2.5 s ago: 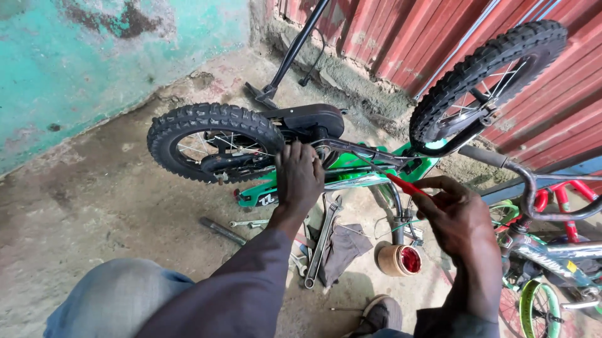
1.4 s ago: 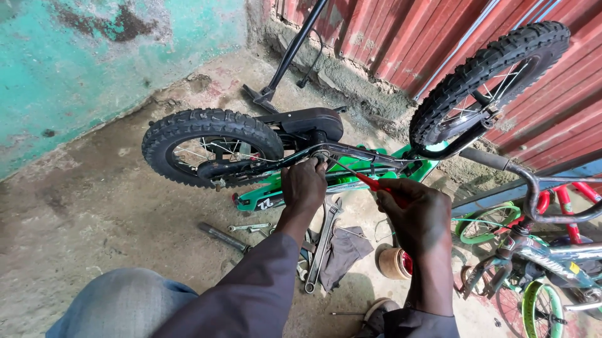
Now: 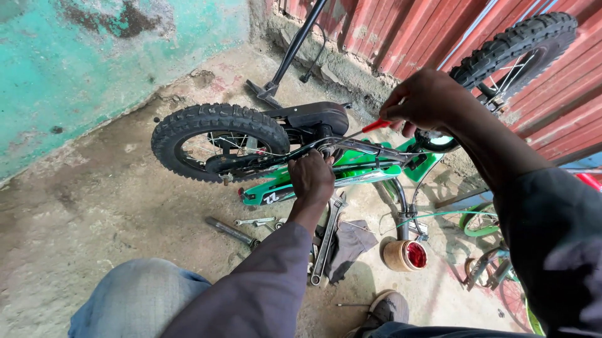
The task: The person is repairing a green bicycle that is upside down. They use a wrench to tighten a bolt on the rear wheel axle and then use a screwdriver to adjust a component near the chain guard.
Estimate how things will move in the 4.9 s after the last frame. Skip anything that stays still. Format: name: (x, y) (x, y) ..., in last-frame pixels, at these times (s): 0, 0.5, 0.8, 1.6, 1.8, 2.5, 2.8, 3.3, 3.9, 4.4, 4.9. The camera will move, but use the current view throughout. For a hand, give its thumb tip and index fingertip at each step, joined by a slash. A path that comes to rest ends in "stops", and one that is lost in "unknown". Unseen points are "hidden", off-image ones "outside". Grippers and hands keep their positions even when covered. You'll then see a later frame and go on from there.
red-handled screwdriver: (371, 128) (364, 134) (357, 135) (369, 145) (369, 148) (364, 155) (394, 145) (384, 156) (380, 164) (356, 167) (386, 169)
left hand: (331, 159)/(319, 162) (329, 161)/(319, 164) (331, 162)/(320, 164) (332, 161)/(322, 163) (332, 160)/(322, 162) (333, 159)/(322, 163) (333, 161)/(322, 167) (332, 159)/(329, 165) (327, 160)/(336, 160) (325, 160)/(336, 156) (325, 157)/(333, 162)
right hand: (384, 121)/(385, 120) (383, 136)/(383, 129) (369, 134)/(369, 126) (392, 149)/(380, 139) (391, 154)/(378, 144) (379, 162)/(375, 155) (414, 148)/(412, 142) (402, 169)/(400, 159) (398, 172)/(396, 166) (367, 177)/(363, 165) (404, 177)/(403, 170)

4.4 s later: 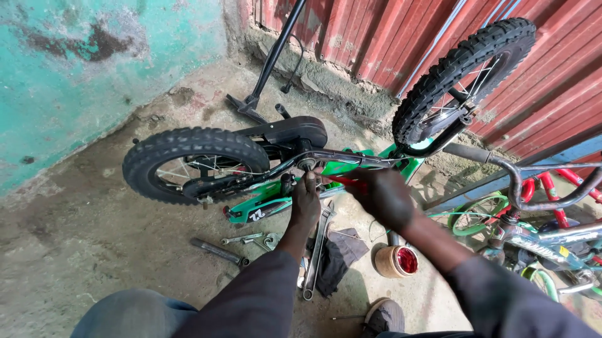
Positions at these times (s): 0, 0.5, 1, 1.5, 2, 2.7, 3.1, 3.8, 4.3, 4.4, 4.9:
red-handled screwdriver: (339, 179) (368, 179) (364, 182) (366, 177) (369, 171) (364, 173) (363, 173) (371, 153) (365, 155) (366, 156) (372, 149)
black bicycle crank arm with pedal: (311, 177) (311, 178) (315, 180) (314, 177) (328, 175) stops
left hand: (311, 173)/(321, 168) (309, 170)/(318, 174) (306, 165)/(318, 165) (318, 167)/(313, 174) (307, 166)/(321, 169) stops
right hand: (350, 189)/(345, 177) (386, 187)/(385, 179) (384, 193)/(380, 182) (383, 185)/(385, 178) (389, 181)/(386, 173) (384, 184)/(379, 173) (382, 184)/(378, 174) (387, 156)/(383, 148) (377, 161)/(383, 155) (370, 160)/(389, 161) (379, 155)/(400, 152)

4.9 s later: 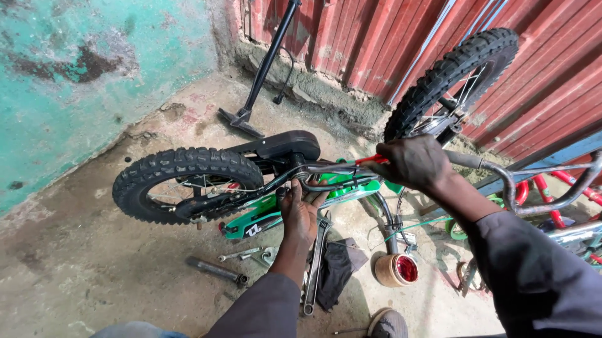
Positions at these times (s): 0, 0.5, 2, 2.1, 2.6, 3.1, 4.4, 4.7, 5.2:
red-handled screwdriver: (362, 161) (357, 165) (333, 149) (323, 153) (331, 151) (334, 154) (353, 159) stops
right hand: (369, 167)/(390, 163) (364, 168)/(385, 162) (340, 144)/(361, 134) (335, 148)/(357, 144) (345, 141)/(364, 138) (350, 151)/(366, 145) (361, 161)/(386, 153) stops

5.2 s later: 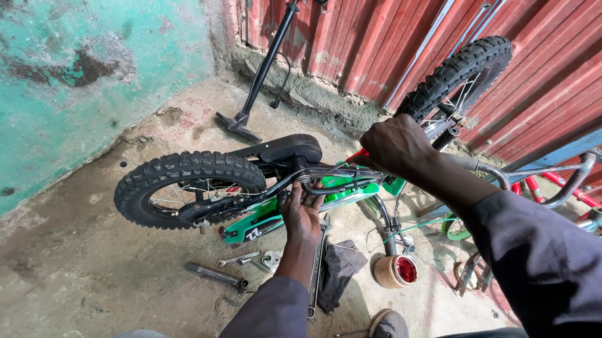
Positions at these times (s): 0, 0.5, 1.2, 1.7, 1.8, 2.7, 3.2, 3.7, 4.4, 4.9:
red-handled screwdriver: (352, 159) (348, 159) (359, 167) (356, 166) (356, 165) (322, 158) (331, 148) (359, 167) (361, 171) (355, 166)
right hand: (357, 162)/(381, 155) (352, 164)/(373, 156) (384, 168)/(380, 160) (378, 167)/(372, 159) (376, 166)/(371, 159) (330, 148)/(349, 143) (340, 148)/(361, 136) (369, 167)/(381, 162) (375, 173)/(385, 171) (367, 164)/(379, 161)

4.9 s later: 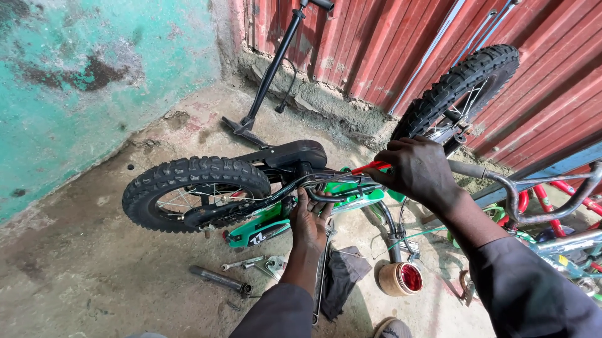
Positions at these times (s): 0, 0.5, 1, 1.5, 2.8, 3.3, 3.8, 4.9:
red-handled screwdriver: (358, 170) (360, 168) (350, 163) (336, 162) (356, 165) (359, 164) (354, 165) (358, 162)
right hand: (370, 168)/(382, 165) (373, 165)/(386, 164) (361, 161)/(377, 158) (345, 163)/(366, 153) (369, 164)/(387, 157) (373, 163)/(391, 156) (364, 165)/(384, 161) (373, 159)/(378, 152)

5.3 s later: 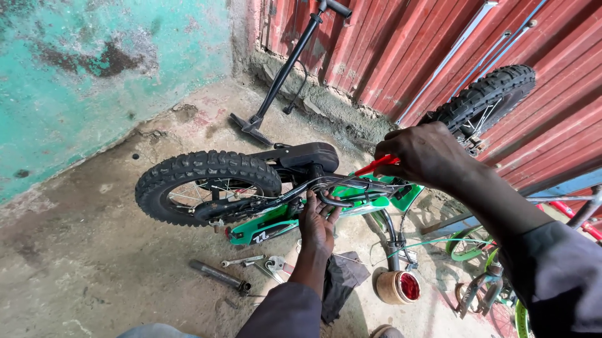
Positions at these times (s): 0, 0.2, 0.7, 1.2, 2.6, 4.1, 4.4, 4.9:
red-handled screwdriver: (362, 171) (363, 169) (356, 171) (354, 170) (352, 178) (361, 186) (363, 217) (325, 260)
black bicycle crank arm with pedal: (335, 202) (335, 202) (332, 202) (333, 202) (333, 203) (326, 194) (327, 200) (326, 200)
left hand: (309, 189)/(325, 192) (309, 190)/(326, 192) (307, 190)/(328, 190) (308, 191)/(330, 191) (323, 193)/(332, 189) (322, 207)/(330, 206) (306, 199)/(319, 190) (311, 187)/(318, 191)
right hand: (376, 171)/(382, 162) (376, 169)/(382, 160) (368, 172)/(386, 160) (364, 172)/(379, 161) (370, 183)/(390, 181) (347, 194)/(345, 190) (352, 229)/(352, 234) (323, 281)/(329, 278)

